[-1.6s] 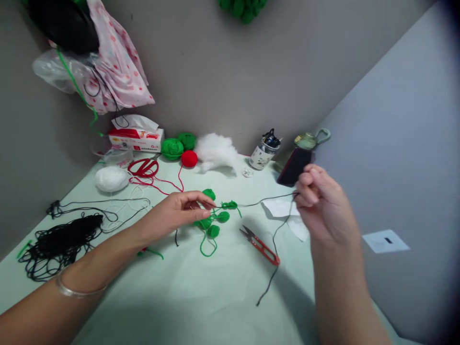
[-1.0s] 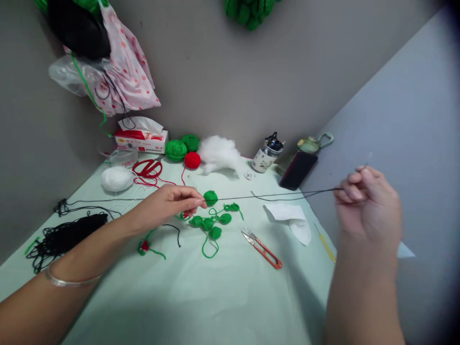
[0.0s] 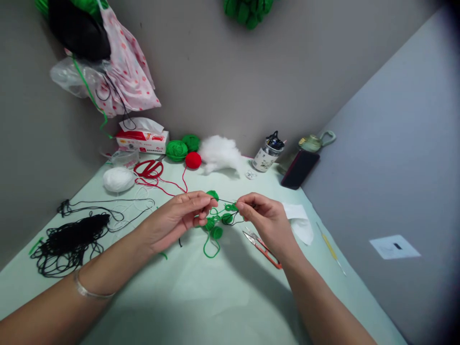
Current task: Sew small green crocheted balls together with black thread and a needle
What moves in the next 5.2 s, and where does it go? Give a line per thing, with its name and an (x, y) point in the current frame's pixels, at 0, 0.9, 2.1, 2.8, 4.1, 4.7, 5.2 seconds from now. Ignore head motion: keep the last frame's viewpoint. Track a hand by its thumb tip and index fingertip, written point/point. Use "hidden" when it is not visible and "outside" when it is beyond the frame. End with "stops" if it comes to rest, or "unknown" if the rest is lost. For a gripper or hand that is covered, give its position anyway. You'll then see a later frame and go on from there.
small green crocheted ball: (216, 233) (216, 233) (216, 233) (218, 231) (226, 215) (227, 205) (221, 211)
black thread with needle: (229, 202) (219, 220) (243, 206) (282, 214) (238, 242) (235, 239) (232, 241)
left hand: (214, 197)/(214, 207) (216, 213)/(224, 212) (211, 198)/(205, 193) (219, 235)/(223, 233) (221, 209)/(222, 208) (195, 184)/(195, 178) (225, 213)/(226, 204)
right hand: (238, 203)/(238, 210) (232, 234)/(222, 239) (263, 210)/(261, 218) (300, 193)/(296, 196) (237, 222)/(235, 231) (234, 213)/(235, 218) (227, 220)/(225, 223)

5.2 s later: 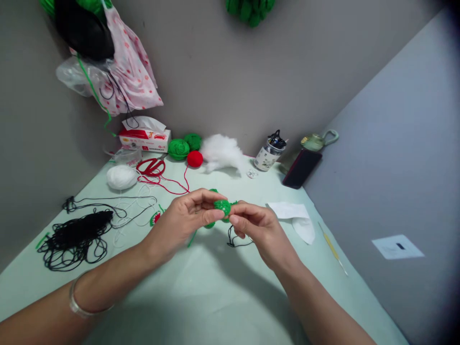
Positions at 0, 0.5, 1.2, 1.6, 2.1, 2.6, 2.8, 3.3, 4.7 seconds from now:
small green crocheted ball: (222, 208) (224, 214) (227, 219) (228, 222) (225, 218) (231, 229) (231, 237) (213, 212) (225, 215)
black thread with needle: (233, 238) (230, 241) (231, 242) (232, 243) (233, 239) (246, 231) (244, 219) (259, 203) (241, 227)
left hand: (226, 209)/(227, 201) (230, 221)/(228, 211) (232, 228)/(231, 214) (230, 229)/(232, 218) (224, 224)/(231, 213) (234, 236)/(237, 228) (235, 237)/(239, 237) (217, 201)/(225, 213) (230, 216)/(229, 213)
right hand: (228, 216)/(226, 220) (225, 221)/(225, 223) (230, 225)/(227, 224) (228, 222)/(228, 218) (235, 218)/(231, 216) (240, 214)/(235, 219) (260, 194)/(260, 201) (289, 177)/(295, 186) (250, 198)/(251, 213)

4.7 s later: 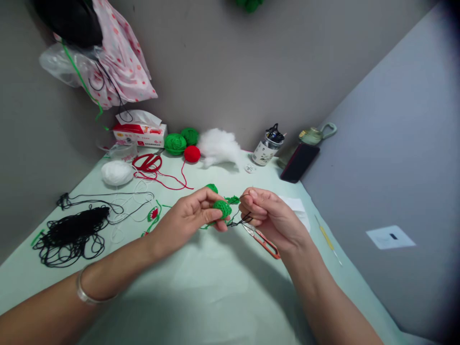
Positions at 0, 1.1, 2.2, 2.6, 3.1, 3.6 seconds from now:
small green crocheted ball: (222, 209) (214, 193) (219, 201) stops
black thread with needle: (238, 220) (225, 238) (219, 230) (215, 232) (214, 234) (209, 236)
left hand: (227, 210)/(226, 207) (218, 199)/(217, 187) (222, 205)/(218, 198) (224, 208)/(215, 200) (222, 208)/(215, 201) (222, 209)/(219, 201)
right hand: (247, 191)/(249, 206) (242, 215)/(228, 216) (227, 214)/(225, 223) (220, 209)/(229, 217) (222, 212)/(225, 217) (225, 213)/(227, 212)

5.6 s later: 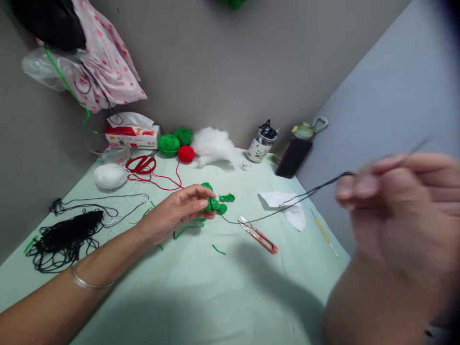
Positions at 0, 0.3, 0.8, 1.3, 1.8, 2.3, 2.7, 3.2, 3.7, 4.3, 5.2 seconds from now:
small green crocheted ball: (212, 204) (208, 199) (206, 193) (207, 197) (206, 192) (205, 192) (206, 194) (209, 198) (210, 198) (208, 203) (209, 206)
black thread with needle: hidden (221, 219) (210, 222) (206, 227) (210, 223) (212, 228) (215, 224) (214, 223) (213, 222) (210, 224) (215, 224)
left hand: (210, 201)/(215, 199) (210, 198)/(212, 194) (207, 194)/(209, 186) (210, 203)/(211, 192) (206, 193)/(208, 185) (208, 194)/(209, 186) (208, 195)/(211, 185) (211, 197)/(215, 190) (210, 197)/(216, 190) (214, 208)/(217, 198) (213, 211)/(216, 200)

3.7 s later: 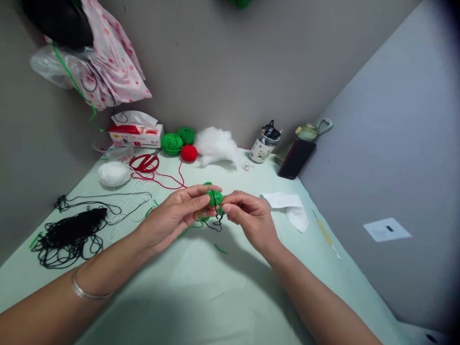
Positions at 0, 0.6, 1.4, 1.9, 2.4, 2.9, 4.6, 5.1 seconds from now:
small green crocheted ball: (214, 197) (212, 202) (213, 206) (217, 204) (216, 207) (216, 209) (210, 211) (191, 187)
black thread with needle: (217, 221) (214, 223) (220, 223) (224, 223) (224, 226) (225, 228) (214, 230) (245, 232)
left hand: (214, 197)/(220, 190) (218, 207)/(221, 197) (217, 211)/(220, 199) (220, 212)/(223, 197) (221, 216)/(222, 201) (222, 219)/(222, 202) (217, 214)/(216, 212) (193, 191)/(193, 186)

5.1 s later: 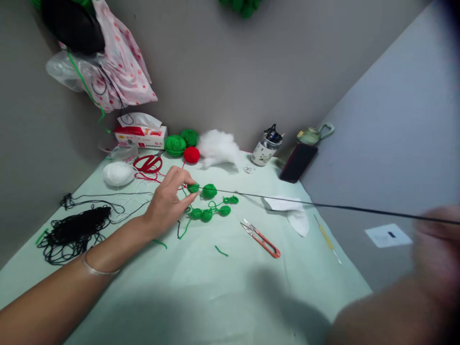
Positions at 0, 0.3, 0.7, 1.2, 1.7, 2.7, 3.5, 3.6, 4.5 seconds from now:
small green crocheted ball: (193, 188) (203, 195) (213, 209) (218, 204) (216, 206) (214, 196) (210, 195) (211, 194) (216, 201)
black thread with needle: (246, 234) (271, 236) (209, 237) (214, 230) (213, 237) (240, 218) (230, 208) (227, 218) (217, 229)
left hand: (195, 191)/(196, 187) (208, 204)/(200, 192) (214, 215)/(220, 204) (217, 212)/(229, 194) (214, 212)/(226, 203) (217, 201)/(217, 190) (214, 195)/(210, 192) (216, 195)/(215, 188) (222, 206)/(212, 198)

